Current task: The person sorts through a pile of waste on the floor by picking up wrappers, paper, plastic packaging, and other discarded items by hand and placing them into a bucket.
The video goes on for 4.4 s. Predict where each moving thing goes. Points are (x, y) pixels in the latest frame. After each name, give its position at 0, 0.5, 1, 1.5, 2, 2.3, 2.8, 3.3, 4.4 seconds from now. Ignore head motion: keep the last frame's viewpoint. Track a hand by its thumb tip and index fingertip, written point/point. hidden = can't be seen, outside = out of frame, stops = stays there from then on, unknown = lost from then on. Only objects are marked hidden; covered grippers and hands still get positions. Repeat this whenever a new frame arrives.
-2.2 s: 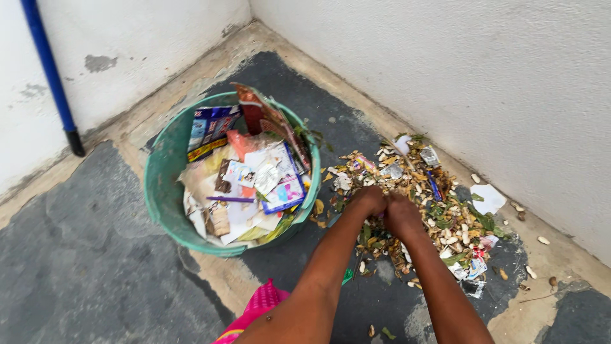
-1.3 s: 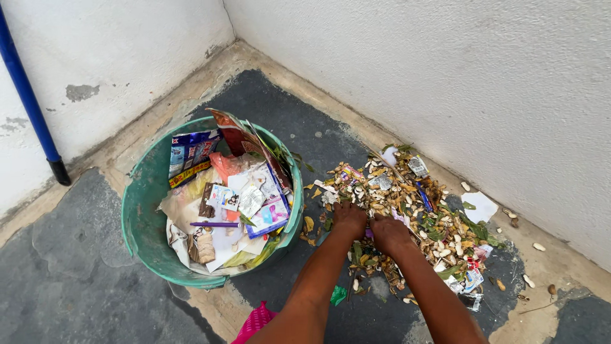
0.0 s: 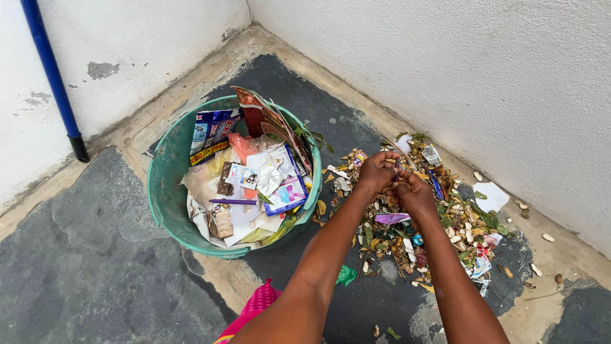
dark purple pen with green end: (405, 174) (435, 161) (437, 152) (431, 155) (442, 151) (468, 145) (453, 134) (436, 142) (428, 134)
left hand: (394, 171)/(398, 158) (409, 147)/(409, 146) (379, 104)/(420, 105) (372, 96)/(414, 99) (367, 90)/(429, 89) (433, 110)/(449, 122) (437, 116)/(441, 112) (434, 117)/(449, 119) (433, 108)/(435, 112)
right hand: (396, 185)/(394, 173) (425, 160)/(425, 157) (413, 149)/(414, 146) (413, 153)/(412, 152) (431, 148)/(429, 145) (463, 138)/(457, 137) (474, 139)/(458, 133) (442, 155)/(423, 152) (433, 153)/(417, 157)

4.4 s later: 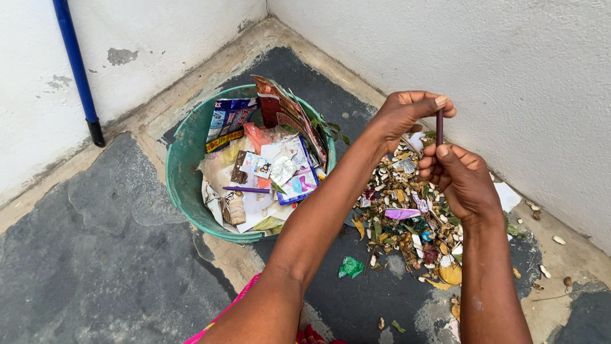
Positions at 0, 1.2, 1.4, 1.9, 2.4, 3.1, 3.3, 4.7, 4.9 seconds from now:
dark purple pen with green end: (439, 128) (444, 115) (448, 114) (444, 117) (453, 118) (454, 117) (454, 116) (453, 115) (457, 122)
left hand: (445, 103)/(447, 107) (458, 115)/(442, 116) (460, 114)/(449, 114) (460, 121)/(444, 122) (465, 120)/(453, 122) (470, 121)/(457, 122) (469, 117)/(454, 121) (466, 112)/(453, 117) (469, 123)/(456, 124)
right hand: (444, 147)/(427, 150) (438, 140)/(439, 149) (449, 139)/(438, 143) (439, 146)/(440, 152) (443, 143)/(434, 147) (441, 147)/(440, 152) (440, 147)/(445, 151) (440, 146)/(436, 154) (455, 144)/(433, 146)

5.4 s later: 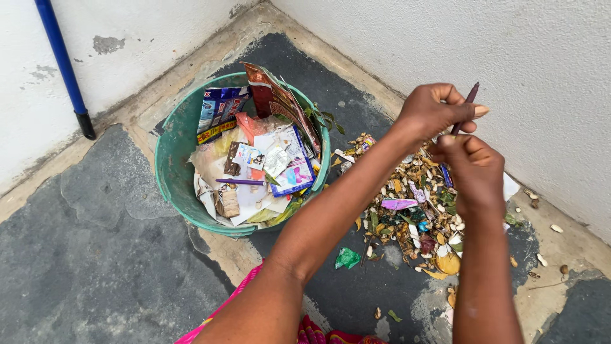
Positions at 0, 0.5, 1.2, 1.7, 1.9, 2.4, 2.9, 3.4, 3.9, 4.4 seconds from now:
dark purple pen with green end: (465, 108) (466, 112) (471, 115) (468, 113) (471, 112) (470, 114) (484, 110) (482, 106) (475, 104) (432, 95)
left hand: (481, 111)/(461, 115) (486, 117)/(464, 122) (486, 118)/(466, 121) (485, 119)/(467, 123) (487, 113)/(473, 114) (489, 117)/(471, 120) (490, 120)/(488, 116) (492, 114)/(493, 114) (496, 111)/(458, 114) (452, 99)/(421, 101)
right hand: (446, 135)/(442, 140) (447, 144)/(444, 148) (448, 144)/(447, 150) (449, 142)/(444, 147) (449, 141)/(449, 142) (457, 144)/(449, 151) (467, 140)/(458, 147) (473, 140)/(463, 145) (478, 149)/(469, 156) (427, 131)/(428, 129)

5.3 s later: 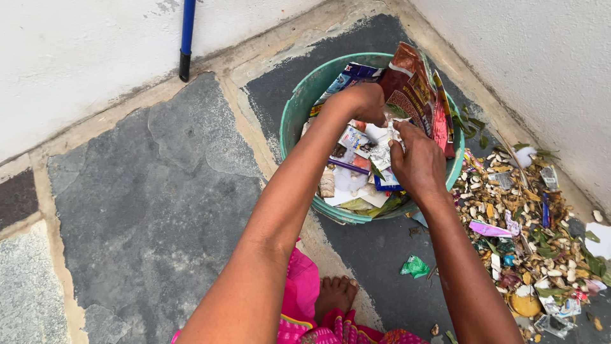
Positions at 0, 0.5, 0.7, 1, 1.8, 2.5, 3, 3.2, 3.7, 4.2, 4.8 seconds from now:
round golden metal lid: (525, 304) (525, 304) (525, 304) (525, 304) (525, 304) (521, 281) (518, 267) (534, 253) (594, 200) (584, 162) (413, 108)
left hand: (382, 127)/(373, 120) (478, 107)/(456, 104) (554, 125)/(526, 127) (610, 165)/(582, 169) (560, 259)/(545, 258) (529, 269)/(519, 252) (516, 255)/(512, 242) (536, 248)/(533, 252) (552, 183)/(566, 179) (546, 142)/(565, 141) (395, 98)/(413, 97)
right hand: (396, 144)/(398, 126) (453, 130)/(452, 124) (525, 140)/(512, 142) (586, 171)/(569, 175) (535, 275)/(533, 269) (512, 273)/(530, 268) (521, 272)/(524, 266) (536, 250)/(532, 257) (568, 225)/(568, 212) (551, 194)/(563, 168) (401, 138)/(391, 116)

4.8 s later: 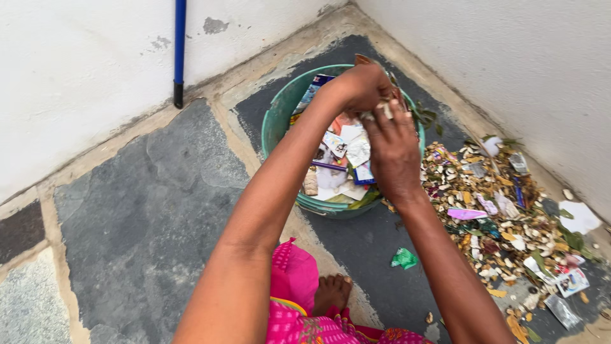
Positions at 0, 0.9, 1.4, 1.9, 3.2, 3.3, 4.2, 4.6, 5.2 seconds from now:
round golden metal lid: (384, 108) (352, 137) (341, 148) stops
small printed sachet with silver foil back: (572, 282) (572, 282) (572, 282) (572, 282) (564, 254) (563, 256) (555, 252) (561, 250) (562, 252)
left hand: (371, 103)/(387, 101) (342, 147)/(343, 140) (359, 107)/(357, 103) (476, 101)/(466, 100) (551, 248)/(520, 252) (543, 253)/(519, 259) (532, 235)/(525, 238) (535, 234)/(523, 237) (540, 231)/(524, 235)
right hand: (378, 134)/(368, 117) (344, 168)/(333, 151) (364, 139)/(360, 119) (456, 129)/(465, 102) (576, 259)/(586, 245) (577, 266)/(586, 252) (532, 263)/(550, 250) (522, 259)/(552, 244) (556, 266)/(565, 255)

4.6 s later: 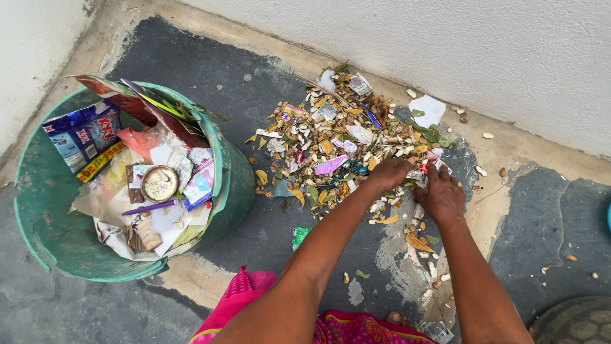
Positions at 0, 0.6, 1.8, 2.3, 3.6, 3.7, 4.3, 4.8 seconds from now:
round golden metal lid: (159, 183) (159, 183) (159, 183) (159, 183) (159, 183) (159, 183) (156, 190) (153, 195)
small printed sachet with silver foil back: (440, 166) (443, 166) (400, 142) (363, 122) (169, 167) (185, 158) (181, 157) (178, 164)
white paper slip: hidden hidden (381, 160) (348, 142) (369, 189) stops
left hand: (413, 161)/(409, 165) (415, 157)/(409, 164) (384, 134)/(369, 125) (357, 108)/(353, 103) (163, 155)/(166, 153) (180, 159)/(185, 162) (171, 190)/(170, 167) (189, 192)/(172, 182)
right hand: (413, 191)/(431, 163) (443, 182)/(447, 166) (413, 146)/(407, 135) (376, 123)/(368, 111) (178, 184)/(163, 169) (183, 184)/(171, 168) (184, 209)/(174, 180) (185, 217)/(187, 190)

